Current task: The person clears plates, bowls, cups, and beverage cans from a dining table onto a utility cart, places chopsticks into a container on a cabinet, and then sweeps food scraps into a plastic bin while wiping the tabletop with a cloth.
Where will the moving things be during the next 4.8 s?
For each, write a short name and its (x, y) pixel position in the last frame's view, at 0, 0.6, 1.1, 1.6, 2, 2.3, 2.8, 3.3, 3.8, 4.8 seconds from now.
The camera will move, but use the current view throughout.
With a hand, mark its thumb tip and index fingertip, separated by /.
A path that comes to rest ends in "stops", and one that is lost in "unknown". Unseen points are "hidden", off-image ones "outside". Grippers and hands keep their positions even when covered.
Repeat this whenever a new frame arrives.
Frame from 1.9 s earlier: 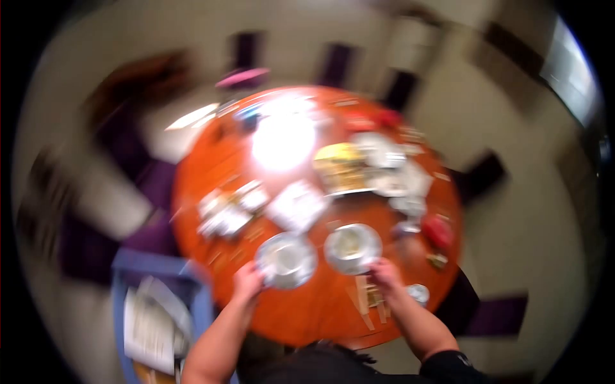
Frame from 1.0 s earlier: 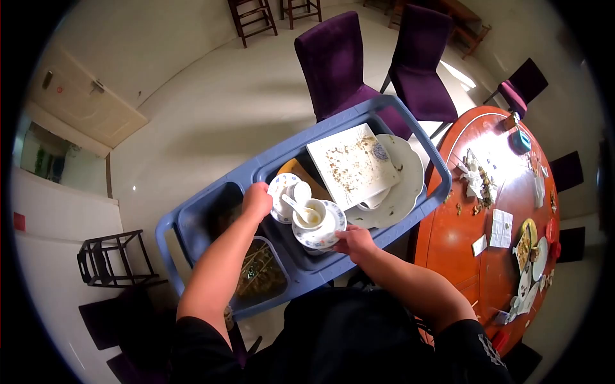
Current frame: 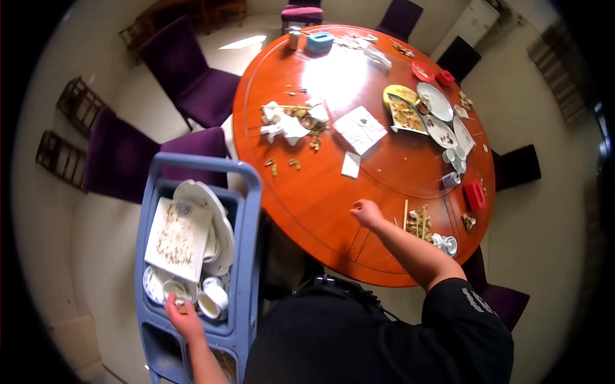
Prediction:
beverage can: (451, 180) (451, 180) (451, 180) (375, 162) (339, 211) (315, 242) (252, 275) hidden hidden hidden
glass lazy susan: (381, 113) (401, 108) (399, 109) (393, 113) stops
small white cup: (449, 156) (449, 156) (449, 156) (449, 156) (449, 156) (449, 156) (449, 156) (449, 156) (378, 105) (379, 129)
white fan-shaped plate: (464, 136) (464, 136) (464, 136) (464, 136) (464, 136) (464, 136) (464, 136) (464, 136) (412, 164) (416, 158)
left hand: (186, 305)/(174, 296) (270, 267)/(261, 252) (280, 258)/(273, 242) unknown
right hand: (350, 212)/(354, 206) (380, 189)/(392, 176) (356, 166)/(362, 156) (380, 160)/(391, 149) (350, 214)/(353, 193) (330, 242)/(321, 222) (346, 239)/(346, 235) (419, 190)/(424, 190) (422, 185)/(423, 185) (422, 184)/(422, 184)

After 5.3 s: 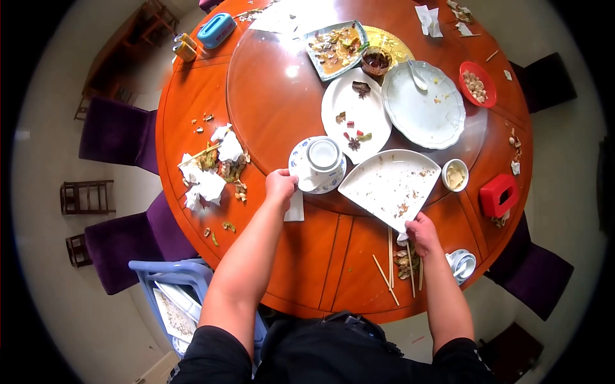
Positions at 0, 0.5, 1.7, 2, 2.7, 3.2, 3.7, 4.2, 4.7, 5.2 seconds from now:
small white cup: (323, 154) (314, 166) (219, 355) (217, 342) (204, 334) stops
floral saucer with bowl and spoon: (317, 166) (310, 179) (235, 356) (227, 343) (219, 338) stops
white fan-shaped plate: (392, 184) (389, 202) (220, 350) (218, 359) (184, 331) (168, 315) stops
white leaf-shaped oval plate: (356, 115) (356, 115) (356, 115) (356, 115) (356, 115) (356, 115) (356, 115) (346, 146) (215, 338) outside
left hand: (298, 176)/(297, 173) (289, 193)/(288, 189) (234, 370)/(233, 367) (226, 358)/(227, 356) outside (228, 369)/(228, 367) (234, 349)/(234, 346) (240, 352)/(240, 349) (253, 381)/(253, 377) outside
right hand: (407, 221)/(405, 214) (406, 239)/(402, 229) (250, 363)/(245, 357) (249, 370)/(243, 364) (196, 322)/(196, 323) (206, 328)/(196, 320) (370, 190)/(370, 185) (356, 179)/(358, 170) (230, 355)/(227, 347) outside

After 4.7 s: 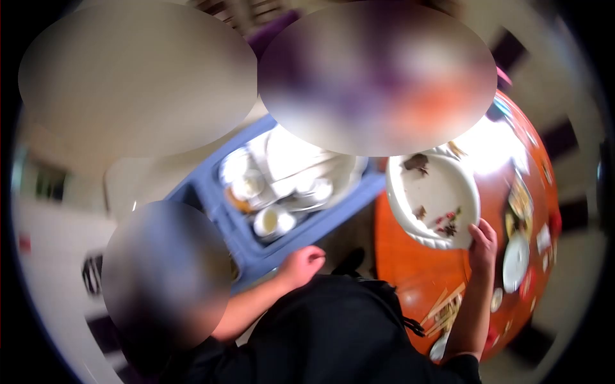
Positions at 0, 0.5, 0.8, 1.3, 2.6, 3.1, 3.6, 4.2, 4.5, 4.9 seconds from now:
white leaf-shaped oval plate: (432, 199) (172, 237) (180, 237) (318, 192) (251, 165) stops
small white bowl with leftovers: (496, 300) (496, 300) (496, 300) (496, 300) (496, 300) (496, 300) (481, 262) (377, 235) (186, 191) (175, 198)
left hand: (321, 258)/(320, 253) (240, 274)/(242, 271) (238, 272)/(241, 268) (246, 253)/(248, 248) (344, 203)/(345, 191) (398, 223)/(401, 214) (412, 225)/(416, 215) (386, 227)/(394, 213) (207, 198)/(178, 176) (181, 205)/(170, 183)
right hand: (471, 225)/(466, 218) (190, 223)/(189, 219) (195, 226)/(193, 222) (341, 185)/(338, 180) (458, 260)/(453, 262) (473, 257)/(470, 253) (488, 254)/(502, 261) (395, 253)/(409, 199) (361, 243)/(371, 203) (356, 229)/(362, 210)

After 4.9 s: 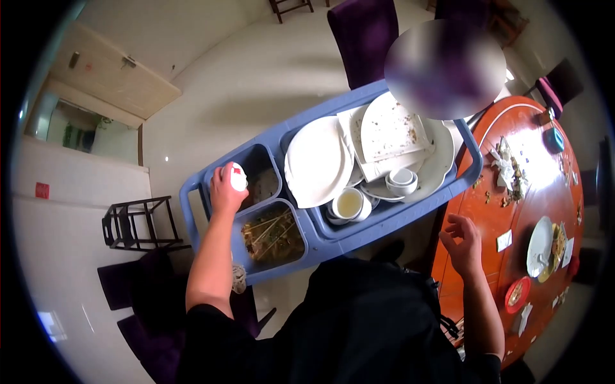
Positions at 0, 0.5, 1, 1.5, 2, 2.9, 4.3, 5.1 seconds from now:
small white bowl with leftovers: (236, 178) (246, 169) (339, 187) (399, 178) (438, 191) (436, 200) hidden (363, 188)
round scalloped plate with spoon: (539, 247) (539, 247) (539, 247) (539, 247) (539, 247) (542, 225) (414, 145) (413, 110)
left hand: (243, 185)/(232, 161) (262, 182)/(245, 156) (358, 191)/(349, 189) (409, 175)/(393, 165) (445, 185)/(437, 172) (444, 207)/(442, 191) (365, 172)/(371, 161) (372, 134)/(368, 140)
right hand: (444, 231)/(451, 212) (457, 239)/(462, 225) (480, 249)/(484, 241) (512, 260)/(508, 256) (511, 264)/(507, 260) (534, 236)/(532, 234) (443, 188)/(436, 188) (483, 232)/(478, 231)

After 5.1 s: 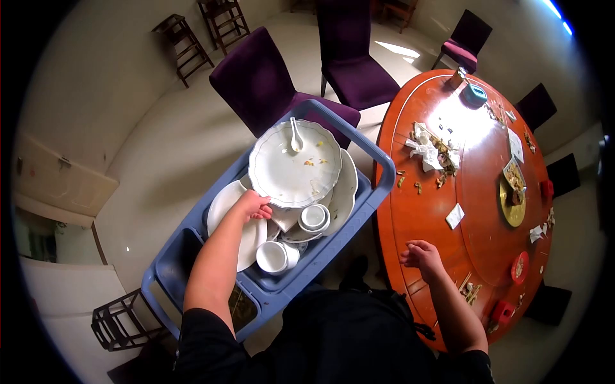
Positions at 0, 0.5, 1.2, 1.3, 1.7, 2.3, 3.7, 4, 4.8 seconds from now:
round scalloped plate with spoon: (295, 163) (323, 146) stops
green patterned fan-shaped dish: (513, 177) (513, 177) (513, 177) (513, 177) (513, 177) (513, 177) (484, 187) (369, 223) (232, 326)
left hand: (269, 198)/(269, 205) (277, 184)/(273, 191) (359, 223)/(355, 224) (366, 222)/(361, 223) (373, 223)/(367, 223) (381, 226)/(376, 222) (366, 261)/(360, 258) (314, 302)/(308, 289) (273, 354)/(273, 350)
right hand: (413, 245)/(409, 244) (452, 243)/(449, 244) (473, 246)/(479, 234) (475, 248)/(480, 238) (491, 247)/(492, 246) (497, 203)/(494, 201) (495, 223)/(497, 219) (418, 253)/(421, 246) (205, 330)/(211, 323)

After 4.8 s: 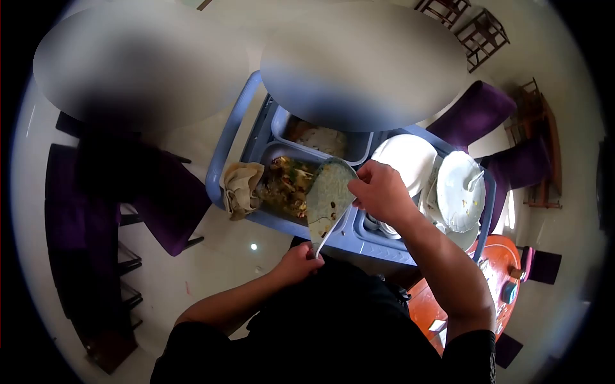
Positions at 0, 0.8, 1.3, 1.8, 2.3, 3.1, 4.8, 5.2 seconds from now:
green patterned fan-shaped dish: (330, 200) (395, 178) (403, 167) (405, 173) (405, 173) (405, 173) hidden hidden
blue utility cart: (351, 182) (351, 182) (351, 182) (351, 182) (355, 175) hidden (377, 123) hidden
left hand: (322, 261)/(317, 257) (365, 190)/(371, 194) (383, 170)/(380, 172) (328, 144)/(324, 126) (254, 115)/(242, 99) unknown
right hand: (358, 185)/(363, 185) (428, 227)/(422, 221) (444, 273)/(439, 268) (438, 269)/(434, 265) (443, 253)/(433, 250) unknown

